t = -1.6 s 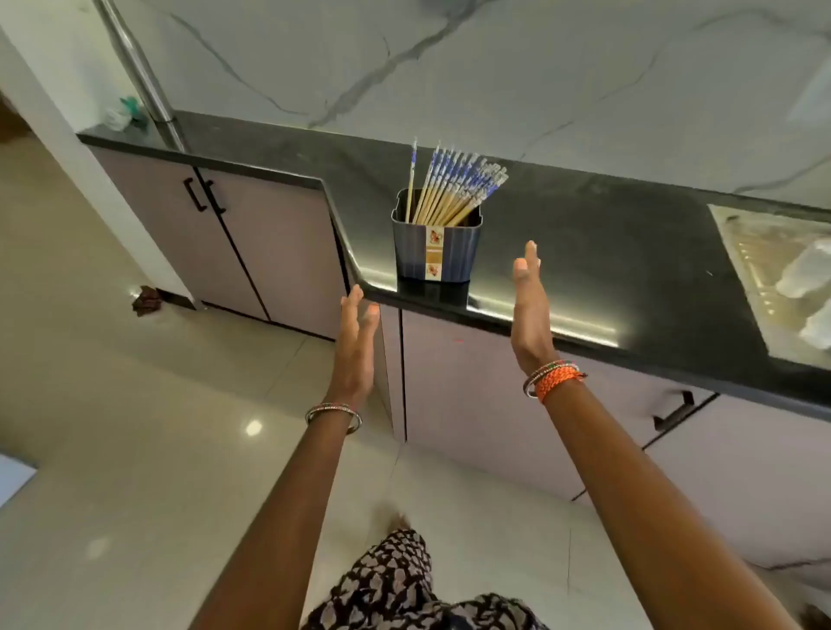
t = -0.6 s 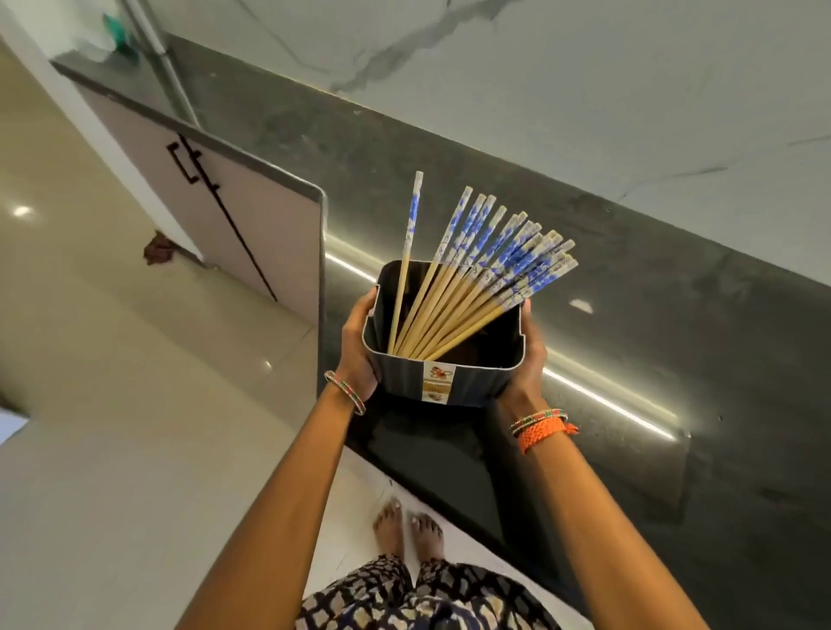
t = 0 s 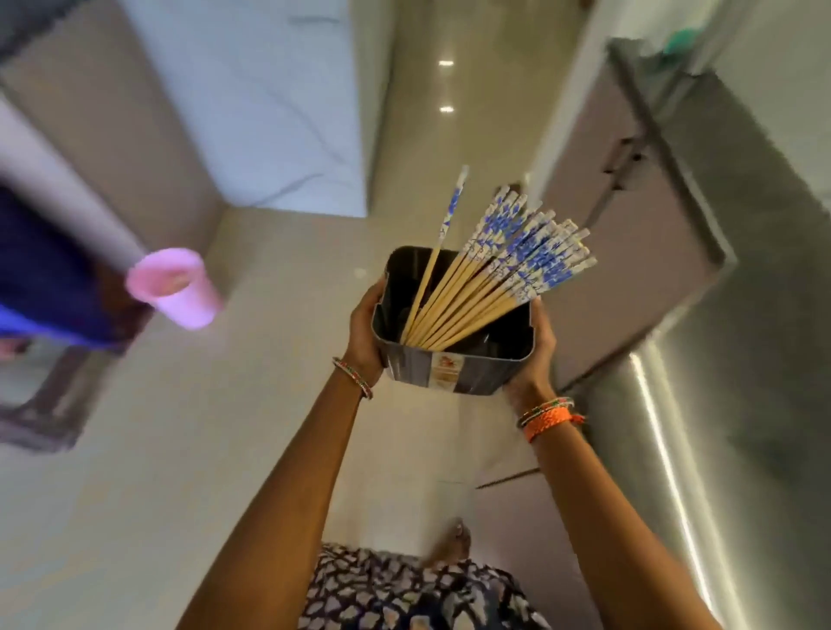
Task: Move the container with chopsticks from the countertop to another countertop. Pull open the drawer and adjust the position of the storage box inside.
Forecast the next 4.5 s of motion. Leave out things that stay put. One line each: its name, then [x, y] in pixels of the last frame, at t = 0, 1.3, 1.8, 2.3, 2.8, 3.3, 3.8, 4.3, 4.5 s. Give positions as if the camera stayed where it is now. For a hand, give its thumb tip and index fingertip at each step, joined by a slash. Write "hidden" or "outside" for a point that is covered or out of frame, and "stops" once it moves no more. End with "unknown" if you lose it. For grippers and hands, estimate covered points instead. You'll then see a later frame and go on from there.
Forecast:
dark ribbed plastic container: [452, 330] outside outside outside outside outside stops
bunch of blue-patterned wooden chopsticks: [490, 275] outside outside hidden outside outside stops
left hand: [387, 294]/[429, 285] outside unknown
right hand: [533, 299]/[505, 290] outside outside outside outside outside outside outside outside

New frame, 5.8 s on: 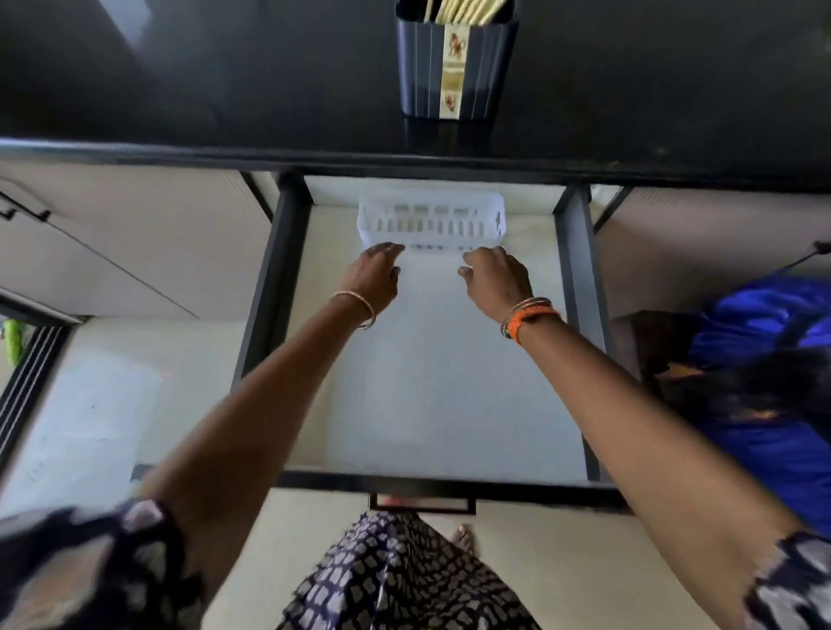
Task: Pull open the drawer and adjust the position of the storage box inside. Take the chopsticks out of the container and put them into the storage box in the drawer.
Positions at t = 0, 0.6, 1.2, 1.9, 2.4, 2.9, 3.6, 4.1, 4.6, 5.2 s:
clear slotted storage box: [431, 221] [431, 237] [432, 364] [434, 331] stops
pair of blue-patterned wooden chopsticks: hidden hidden hidden hidden hidden [497, 6] outside [444, 321] [430, 314] [431, 319]
left hand: [391, 270]/[400, 251] [370, 262]/[382, 264] [368, 386]/[378, 383] [372, 357]/[383, 348] [394, 35]/[406, 17] [417, 15]/[421, 29] [378, 92]/[397, 75] [359, 310]/[353, 308] [350, 330]/[349, 338] [353, 327]/[360, 341]
right hand: [467, 267]/[470, 271] [470, 256]/[464, 258] [471, 394]/[465, 394] [478, 361]/[460, 359] outside outside outside [499, 313]/[499, 316] [478, 310]/[479, 309] [479, 313]/[478, 306]

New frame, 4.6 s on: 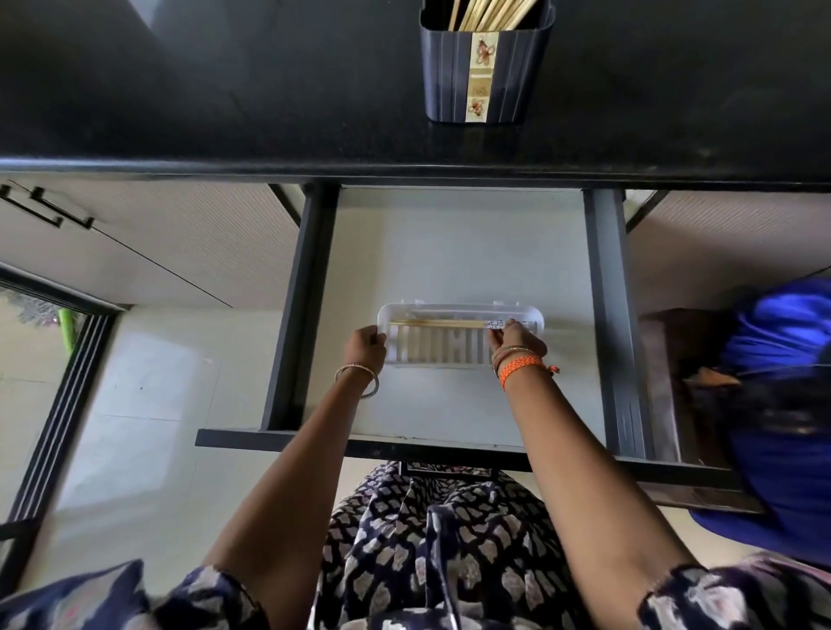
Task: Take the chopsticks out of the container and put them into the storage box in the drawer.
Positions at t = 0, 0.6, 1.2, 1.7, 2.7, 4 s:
pair of blue-patterned wooden chopsticks: hidden hidden hidden outside outside [454, 327]
left hand: [377, 340]/[377, 350] [379, 338]/[386, 350] [430, 31]/outside [443, 26]/[447, 29] [430, 37]/[430, 43] [367, 333]/[368, 320]
right hand: [503, 321]/[504, 322] [504, 324]/[503, 317] outside outside outside [508, 320]/[506, 322]

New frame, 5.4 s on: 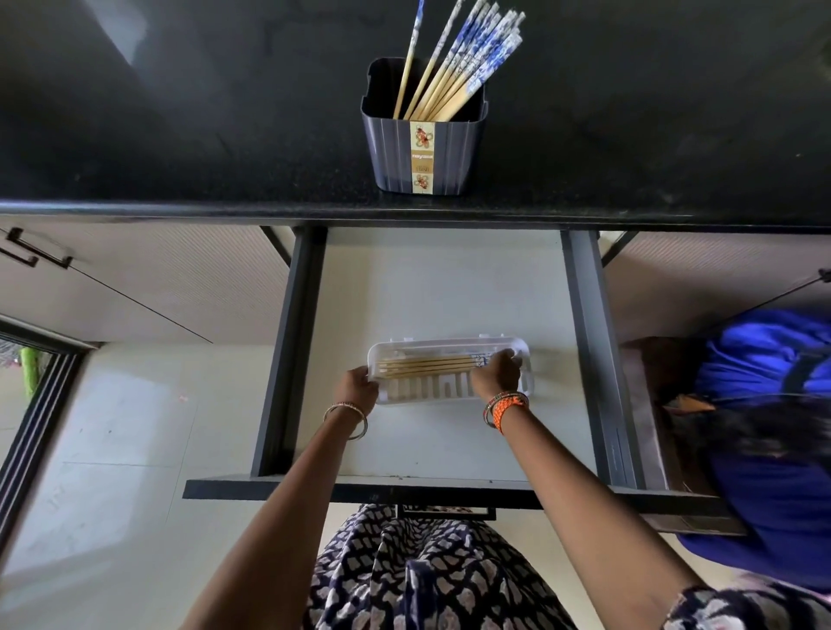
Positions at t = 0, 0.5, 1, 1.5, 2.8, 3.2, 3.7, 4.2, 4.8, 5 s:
pair of blue-patterned wooden chopsticks: hidden hidden [470, 82] [483, 73] [460, 361] [464, 362] [442, 368] [442, 369] [444, 378] [446, 388]
left hand: [370, 388]/[381, 390] [386, 161]/[395, 127] [382, 111]/[385, 103] [395, 93]/[400, 98] [421, 379]/[418, 353] [407, 360]/[407, 346] [371, 376]/[374, 389] [371, 376]/[372, 386] [373, 375]/[369, 374] [372, 374]/[368, 370]
right hand: [484, 372]/[510, 356] [519, 139]/[504, 128] [508, 35]/[513, 33] [535, 9]/[534, 9] [528, 359]/[521, 353] [461, 366]/[432, 355] [438, 380]/[442, 377] [448, 373]/[438, 372] [448, 375]/[434, 379] [455, 375]/[438, 380]

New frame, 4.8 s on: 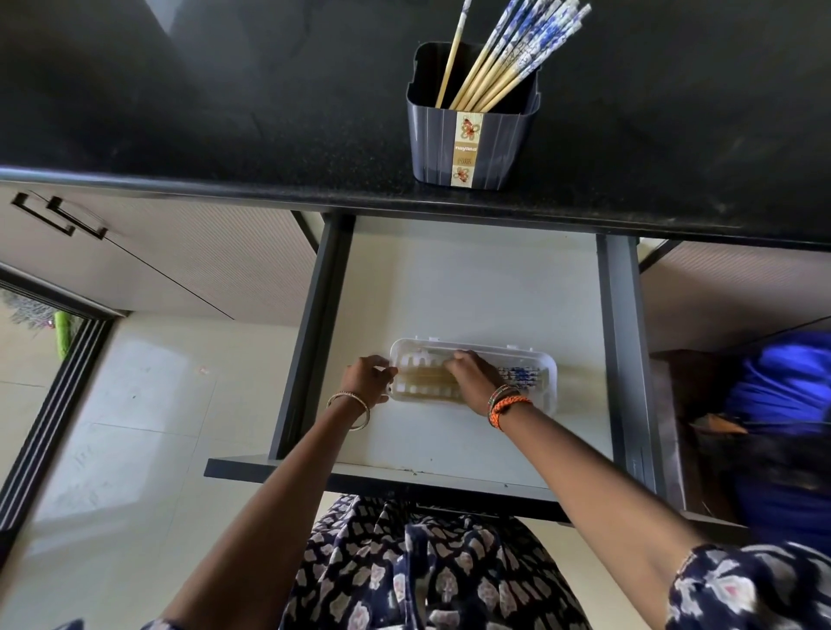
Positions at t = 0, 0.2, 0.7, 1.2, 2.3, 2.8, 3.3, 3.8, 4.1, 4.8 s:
pair of blue-patterned wooden chopsticks: hidden hidden [524, 65] [528, 67] [495, 340] [474, 354] [467, 363] hidden hidden hidden
left hand: [393, 369]/[390, 367] [393, 367]/[388, 363] [421, 51]/[438, 27] [438, 81]/[447, 66] [403, 334]/[401, 319] [384, 365]/[393, 342] [390, 363]/[395, 344] [397, 236]/[408, 215] [433, 66]/[446, 43] [431, 93]/[440, 83]
right hand: [470, 375]/[455, 377] [477, 376]/[459, 379] [579, 10]/[581, 2] [577, 6]/outside [583, 334]/[583, 329] [546, 360]/[539, 352] [511, 377]/[488, 364] [508, 241]/[488, 233] [577, 18]/[572, 52] [558, 20]/[556, 30]

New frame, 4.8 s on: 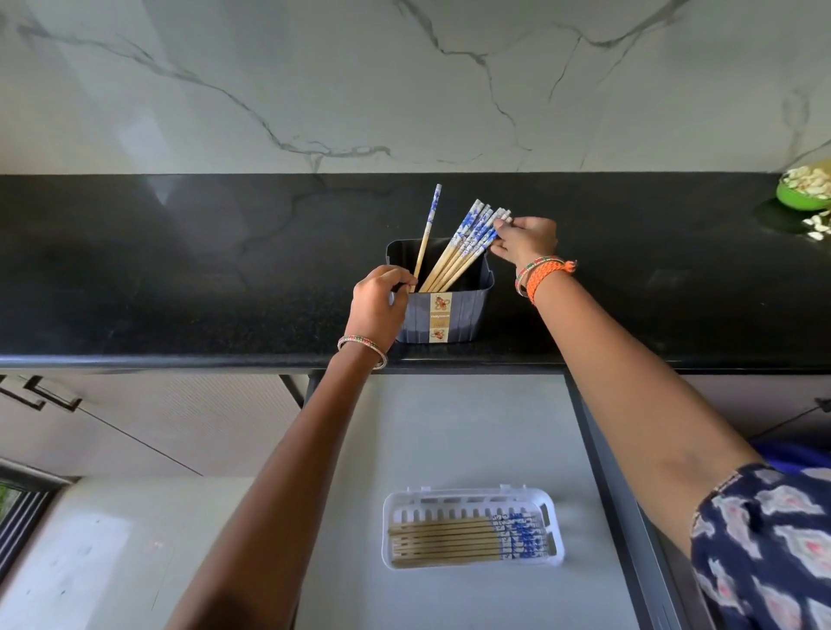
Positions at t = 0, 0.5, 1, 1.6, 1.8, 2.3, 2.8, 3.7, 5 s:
pair of blue-patterned wooden chopsticks: [473, 253] [534, 238] [499, 430] [466, 516] [462, 516] [462, 521] hidden hidden hidden
pair of blue-patterned wooden chopsticks: hidden hidden hidden hidden hidden hidden hidden [477, 244] [460, 513]
left hand: [405, 283]/[412, 275] [424, 283]/[433, 272] [375, 463]/[379, 461] [383, 536]/[386, 515] [380, 537]/[384, 515] [378, 536]/[384, 513] [381, 451]/[385, 439] [393, 276]/[400, 267] [372, 514]/[378, 504]
right hand: [496, 225]/[496, 229] [604, 196]/[609, 177] [583, 451]/[590, 448] [532, 513]/[519, 506] [519, 505]/[526, 493] [525, 534]/[528, 494] [497, 454]/[482, 443] [500, 215]/[498, 219] [513, 501]/[516, 505]

